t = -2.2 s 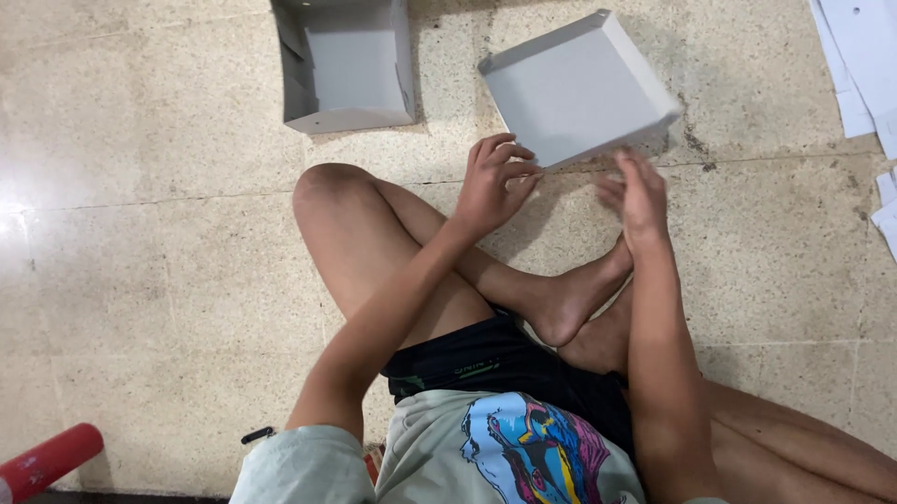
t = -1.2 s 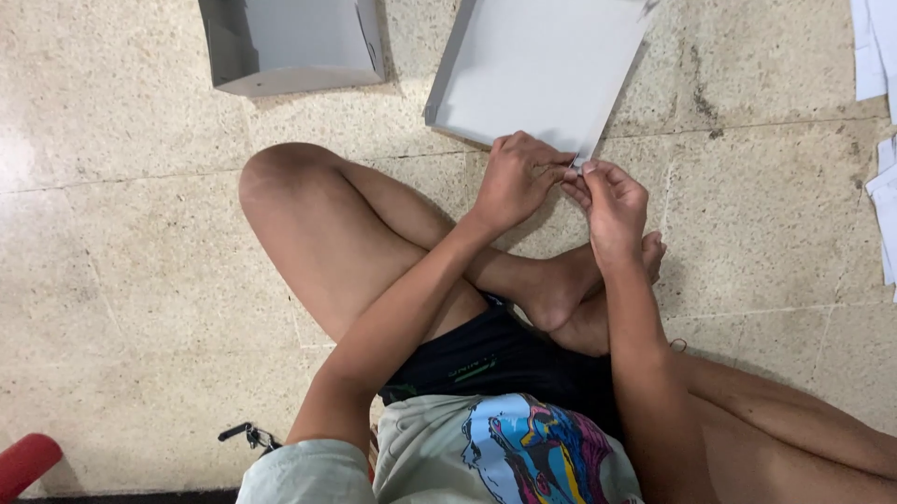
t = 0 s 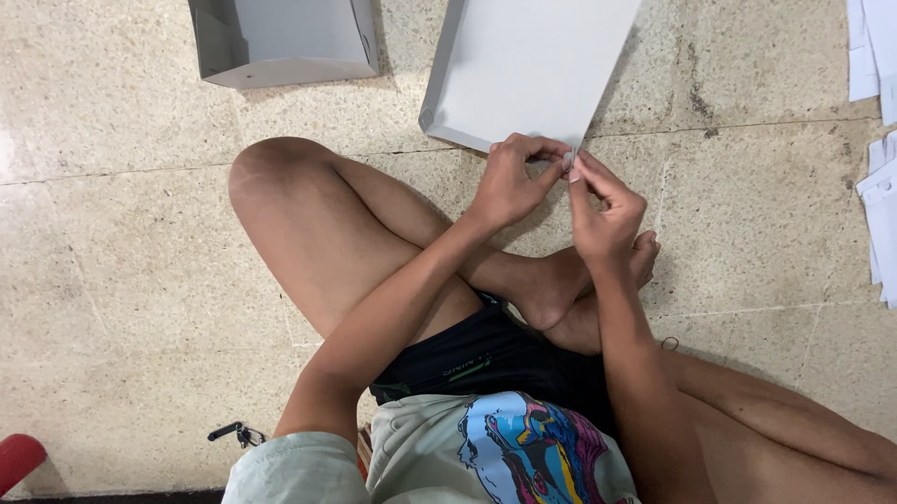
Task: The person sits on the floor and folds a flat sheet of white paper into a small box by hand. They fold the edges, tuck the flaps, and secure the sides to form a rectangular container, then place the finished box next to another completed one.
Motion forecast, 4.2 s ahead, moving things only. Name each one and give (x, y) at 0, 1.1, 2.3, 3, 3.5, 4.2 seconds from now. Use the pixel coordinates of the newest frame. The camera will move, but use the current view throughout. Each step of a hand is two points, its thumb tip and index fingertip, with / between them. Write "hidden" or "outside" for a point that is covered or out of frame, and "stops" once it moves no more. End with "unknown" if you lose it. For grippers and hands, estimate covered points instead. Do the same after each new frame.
shallow white cardboard box lid: (533, 59) (615, 91) (569, 79) (550, 78) (539, 74) (537, 77)
left hand: (562, 164)/(569, 151) (506, 130)/(517, 131) (589, 170)/(604, 170) (568, 172)/(586, 159) (568, 175)/(587, 167) (575, 181)/(587, 174)
right hand: (575, 173)/(572, 159) (652, 153)/(751, 123) (600, 171)/(651, 132) (583, 183)/(605, 171) (595, 181)/(601, 178) (590, 184)/(602, 185)

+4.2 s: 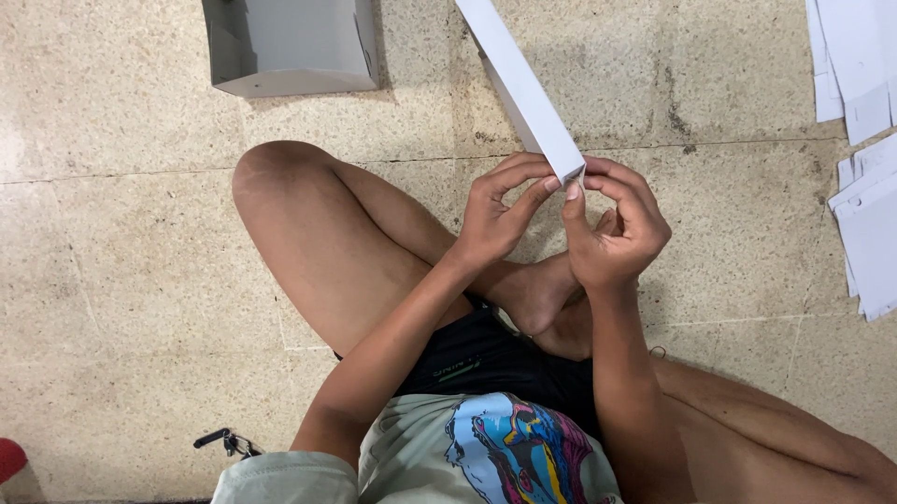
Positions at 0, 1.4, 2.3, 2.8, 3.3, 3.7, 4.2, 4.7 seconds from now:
shallow white cardboard box lid: (521, 84) (475, 93) (517, 91) (503, 108) (500, 100) (506, 94) (497, 74) (514, 38)
left hand: (557, 179)/(567, 173) (554, 182)/(555, 170) (589, 175)/(593, 177) (564, 175)/(571, 157) (437, 200)/(443, 169) (438, 163)/(440, 156) (434, 153)/(440, 147) (442, 118)/(453, 120)
right hand: (570, 180)/(581, 182) (561, 185)/(559, 176) (586, 182)/(606, 149) (567, 189)/(592, 149) (552, 175)/(555, 172) (555, 174)/(555, 170) (550, 153)/(553, 145) (560, 124)/(571, 119)

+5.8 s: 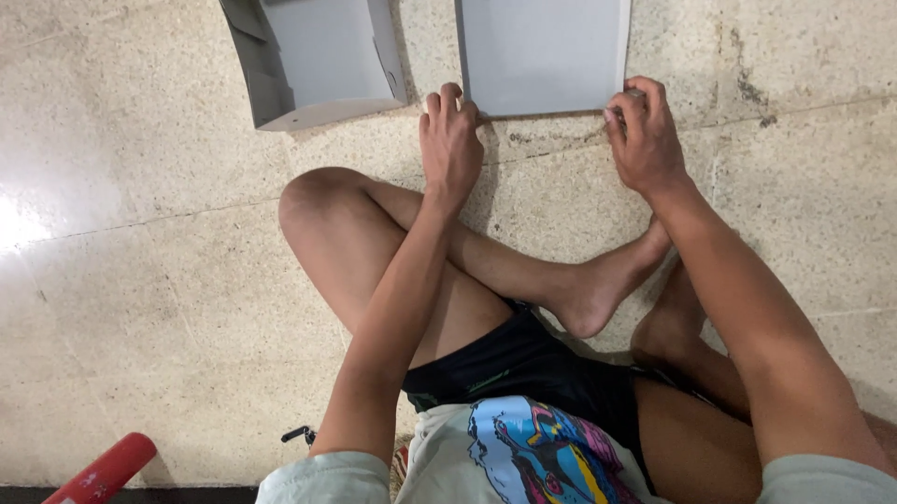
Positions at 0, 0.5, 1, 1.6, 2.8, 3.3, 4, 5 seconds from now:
shallow white cardboard box lid: (542, 42) (541, 50) (539, 42) (539, 38) (555, 39) (532, 72) (540, 66) (527, 59)
left hand: (447, 128)/(468, 117) (452, 131)/(466, 132) (469, 122)/(468, 97) (484, 131)/(476, 102) (498, 164)/(533, 104) (474, 142)/(479, 127) (527, 163)/(534, 130) (527, 147)/(533, 144)
right hand: (610, 113)/(613, 104) (601, 117)/(609, 107) (600, 115)/(617, 88) (591, 119)/(606, 84) (667, 100)/(662, 92) (665, 111)/(698, 60) (648, 99)/(634, 71) (622, 87)/(615, 76)

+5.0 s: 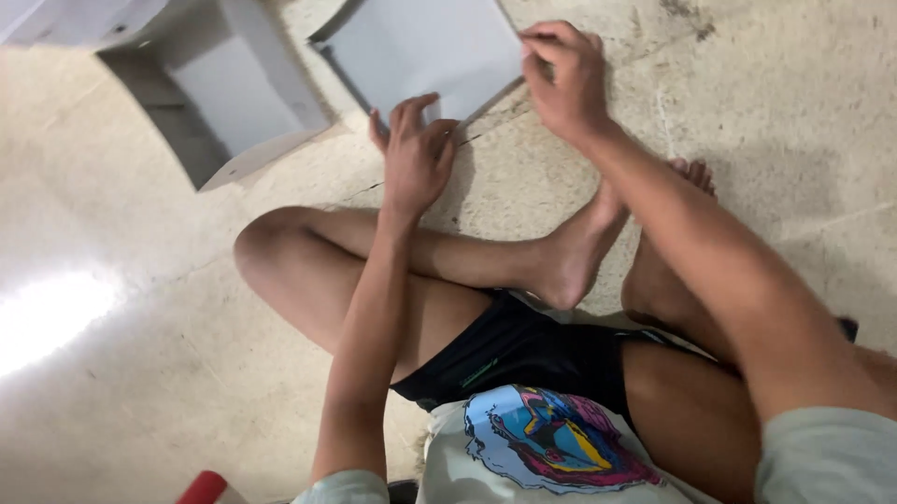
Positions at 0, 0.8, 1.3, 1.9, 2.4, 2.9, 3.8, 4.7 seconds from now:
shallow white cardboard box lid: (421, 49) (388, 122) (394, 128) (389, 121) (383, 116) (372, 119) (367, 124) (401, 116)
left hand: (450, 137)/(457, 131) (478, 195)/(476, 182) (480, 196)/(478, 186) (464, 186)/(473, 173) (463, 183)/(469, 173) (464, 187)/(463, 171) (463, 183)/(464, 181) (469, 214)/(467, 211)
right hand: (526, 49)/(516, 38) (474, 179)/(485, 172) (480, 198)/(484, 192) (479, 181)/(486, 173) (485, 175)/(490, 171) (477, 172)/(480, 167) (464, 195)/(451, 150) (478, 187)/(465, 187)

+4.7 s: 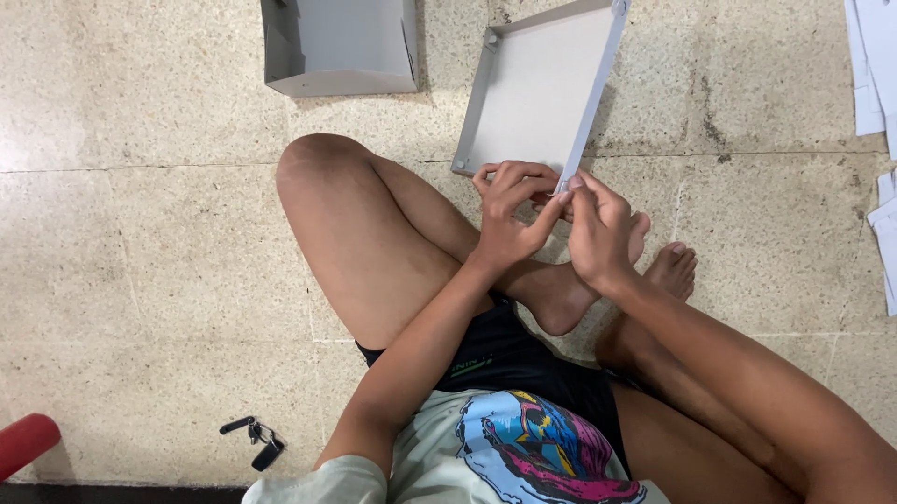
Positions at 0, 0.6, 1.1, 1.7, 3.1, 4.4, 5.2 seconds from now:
shallow white cardboard box lid: (540, 92) (599, 118) (609, 72) (576, 57) (511, 57) (524, 60) (533, 78)
left hand: (567, 191)/(562, 190) (570, 214)/(572, 205) (555, 174)/(551, 170) (525, 163)/(526, 159) (561, 121)/(566, 103) (565, 132)/(571, 127) (596, 133)/(620, 119)
right hand: (568, 178)/(547, 179) (715, 64)/(715, 26) (713, 39)/(727, 25) (650, 63)/(660, 50) (584, 118)/(586, 102) (586, 142)/(577, 72) (618, 126)/(616, 99)

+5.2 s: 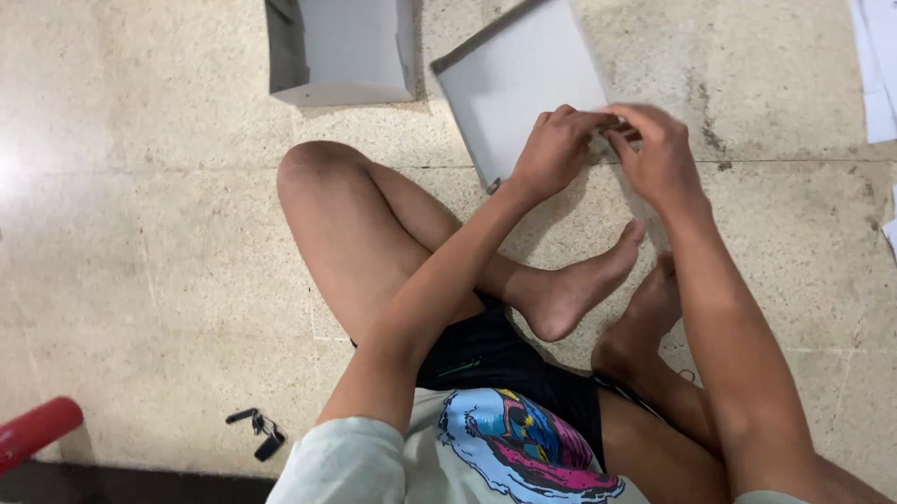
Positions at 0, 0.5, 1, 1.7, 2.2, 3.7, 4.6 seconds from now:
shallow white cardboard box lid: (521, 87) (517, 99) (548, 87) (543, 72) (537, 90) (547, 81) (555, 81)
left hand: (585, 139)/(608, 126) (474, 196)/(475, 167) (481, 165)/(489, 157) (531, 131)/(538, 122) (477, 149)/(494, 163) (481, 155)/(481, 151) (498, 151)/(481, 112)
right hand: (605, 133)/(602, 106) (594, 152)/(596, 145) (606, 155)/(618, 133) (560, 127)/(573, 112) (606, 111)/(607, 69) (593, 157)/(601, 157) (589, 155)/(609, 121)

